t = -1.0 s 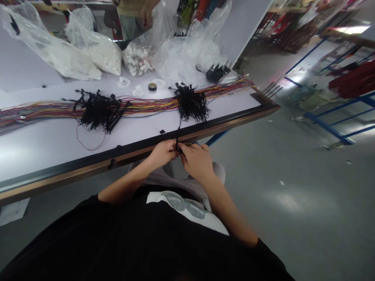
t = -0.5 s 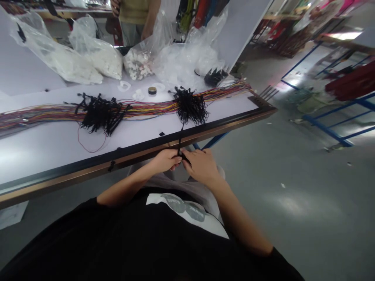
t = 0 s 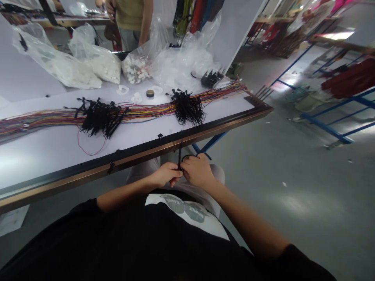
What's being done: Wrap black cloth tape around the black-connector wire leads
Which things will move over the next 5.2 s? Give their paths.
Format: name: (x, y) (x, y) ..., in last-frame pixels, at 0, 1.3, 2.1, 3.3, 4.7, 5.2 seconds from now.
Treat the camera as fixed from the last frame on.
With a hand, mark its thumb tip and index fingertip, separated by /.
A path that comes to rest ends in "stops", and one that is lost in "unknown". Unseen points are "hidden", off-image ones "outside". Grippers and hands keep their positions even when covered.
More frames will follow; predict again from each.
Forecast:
black cloth tape roll: (187, 158) (214, 141) hidden (190, 137) (197, 147) (192, 153)
black-connector wire lead: (180, 155) (107, 94) hidden hidden hidden hidden
black-connector wire lead: hidden hidden (194, 90) (183, 132) (189, 137) (194, 140)
left hand: (183, 177)/(180, 180) (119, 122)/(115, 131) (148, 118)/(151, 114) (185, 137)/(184, 139) (187, 139)/(187, 139) (190, 142)/(191, 144)
right hand: (186, 168)/(185, 169) (203, 135)/(198, 134) (197, 101)/(194, 103) (186, 143)/(188, 127) (187, 141)/(183, 143) (200, 134)/(202, 132)

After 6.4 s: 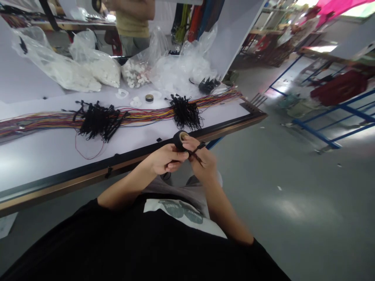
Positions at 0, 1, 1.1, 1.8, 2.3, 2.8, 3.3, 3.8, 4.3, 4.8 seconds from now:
black cloth tape roll: (181, 140) (184, 137) (176, 141) (182, 142) (182, 139) (182, 159) (180, 139) (181, 142) (176, 141) (181, 160)
black-connector wire lead: (190, 152) (191, 149) (190, 149) (192, 151) (194, 149) (196, 151) (203, 150) (202, 150) (206, 151) (209, 155)
left hand: (194, 155)/(184, 154) (187, 149)/(181, 142) (187, 145)/(183, 144) (181, 150)/(184, 153) (184, 152)/(181, 141) (185, 172)/(183, 155) (190, 149)/(180, 134) (182, 159)/(182, 152) (185, 143)/(180, 146) (184, 159)/(180, 152)
right hand: (189, 150)/(179, 147) (191, 146)/(190, 148) (188, 147)/(189, 150) (191, 149)/(190, 151) (189, 147)/(188, 150) (190, 148)/(191, 153) (191, 147)/(190, 150) (191, 147)/(191, 150) (189, 146)/(189, 149) (190, 150)/(190, 156)

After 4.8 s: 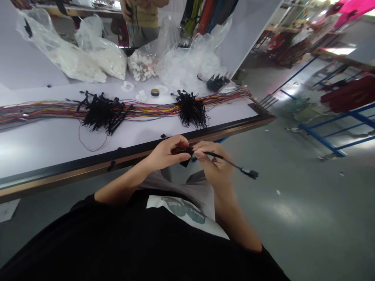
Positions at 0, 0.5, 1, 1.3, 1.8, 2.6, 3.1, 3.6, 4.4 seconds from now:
black cloth tape roll: (186, 158) (187, 138) (186, 140) (183, 144) (188, 158) (179, 143) (184, 169) (186, 162) (188, 153)
black-connector wire lead: (216, 155) (217, 156) (220, 152) (220, 152) (222, 157) (222, 158) (223, 151) (199, 143) (178, 149)
left hand: (189, 158)/(185, 151) (183, 151)/(185, 148) (185, 153)/(183, 154) (188, 145)/(189, 147) (186, 154)/(188, 154) (190, 150)/(185, 152) (189, 163)/(189, 155) (181, 152)/(181, 155) (181, 163)/(177, 168)
right hand: (196, 149)/(195, 155) (194, 147)/(194, 150) (195, 146)/(197, 151) (193, 148)/(195, 154) (194, 150)/(196, 156) (188, 151)/(190, 155) (191, 150)/(194, 154) (184, 154)/(186, 151) (185, 163)/(174, 148)

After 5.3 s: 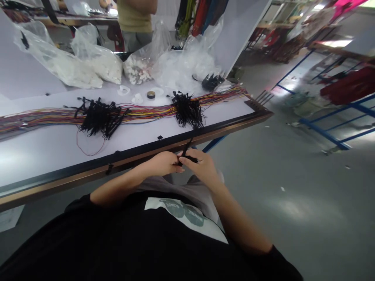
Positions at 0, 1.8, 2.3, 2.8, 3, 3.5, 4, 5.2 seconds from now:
black cloth tape roll: (191, 159) (194, 174) (187, 175) (187, 179) (186, 178) (193, 156) (190, 158) (192, 163)
black-connector wire lead: hidden hidden hidden (167, 99) (158, 95) (183, 143) (185, 150) (183, 146)
left hand: (181, 168)/(177, 170) (181, 112)/(177, 110) (180, 109)/(177, 107) (172, 100)/(172, 100) (159, 99)/(160, 98) (180, 148)/(183, 146) (185, 159)/(187, 153) (179, 150)/(181, 151)
right hand: (181, 157)/(177, 158) (193, 165)/(193, 170) (186, 167)/(186, 171) (187, 169)/(187, 174) (184, 168)/(185, 174) (198, 153)/(195, 142) (186, 162)/(189, 153) (191, 157)/(188, 162)

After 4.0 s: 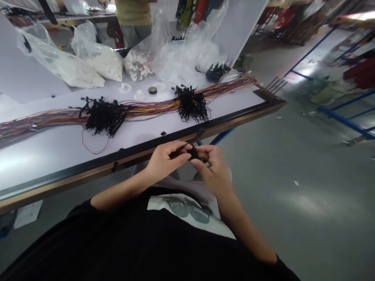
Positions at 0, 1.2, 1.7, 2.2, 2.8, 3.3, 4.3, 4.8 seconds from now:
black cloth tape roll: (194, 153) (197, 159) (200, 155) (193, 149) (182, 142) (190, 145) (187, 159) (187, 141)
black-connector wire lead: (189, 145) (187, 142) (189, 147) (190, 151) (186, 159) (191, 151) (193, 153) (195, 152)
left hand: (189, 154)/(191, 148) (183, 146)/(184, 146) (187, 154)/(186, 151) (190, 149)/(185, 154) (193, 153)/(188, 154) (187, 152)/(186, 152) (192, 162)/(186, 159) (188, 151)/(184, 137)
right hand: (191, 157)/(194, 148) (195, 152)/(192, 157) (189, 149)/(192, 162) (192, 153)/(185, 140) (191, 157)/(186, 149) (192, 149)/(190, 148) (192, 151)/(195, 155) (193, 148)/(195, 152)

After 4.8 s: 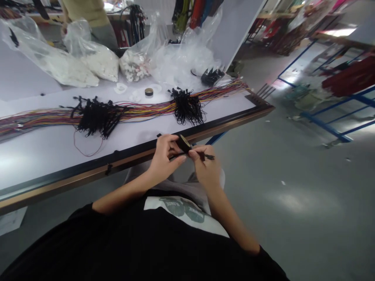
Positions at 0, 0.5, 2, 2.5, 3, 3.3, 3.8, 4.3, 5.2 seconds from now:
black cloth tape roll: (183, 144) (181, 169) (181, 145) (174, 162) (178, 148) (175, 146) (187, 162) (184, 143) (185, 161)
black-connector wire lead: (191, 155) (193, 155) (195, 155) (200, 153) (201, 153) (204, 156) (209, 156) (213, 159) (215, 155)
left hand: (184, 153)/(181, 140) (185, 189)/(187, 165) (181, 155)/(180, 154) (185, 177)/(180, 153) (180, 154)/(181, 157) (184, 150)/(180, 149) (186, 169)/(183, 161) (183, 153)/(179, 149) (184, 161)/(181, 162)

